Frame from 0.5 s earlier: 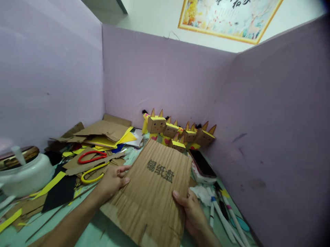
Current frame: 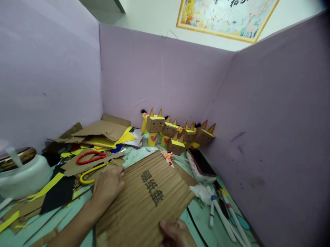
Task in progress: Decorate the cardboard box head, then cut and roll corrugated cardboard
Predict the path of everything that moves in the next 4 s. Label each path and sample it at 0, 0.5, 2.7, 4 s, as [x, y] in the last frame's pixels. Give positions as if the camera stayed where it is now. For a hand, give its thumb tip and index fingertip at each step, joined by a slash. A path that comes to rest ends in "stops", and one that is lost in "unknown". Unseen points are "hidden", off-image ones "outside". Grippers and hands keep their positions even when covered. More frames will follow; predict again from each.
corrugated cardboard sheet with printed characters: [142, 200] [141, 210] [141, 203] [144, 202]
left hand: [121, 173]/[125, 175] [145, 167]/[140, 170] outside/[139, 228] outside/[138, 240]
right hand: [161, 217]/[152, 216] [165, 216]/[156, 214] outside/[153, 218] [157, 240]/[148, 223]

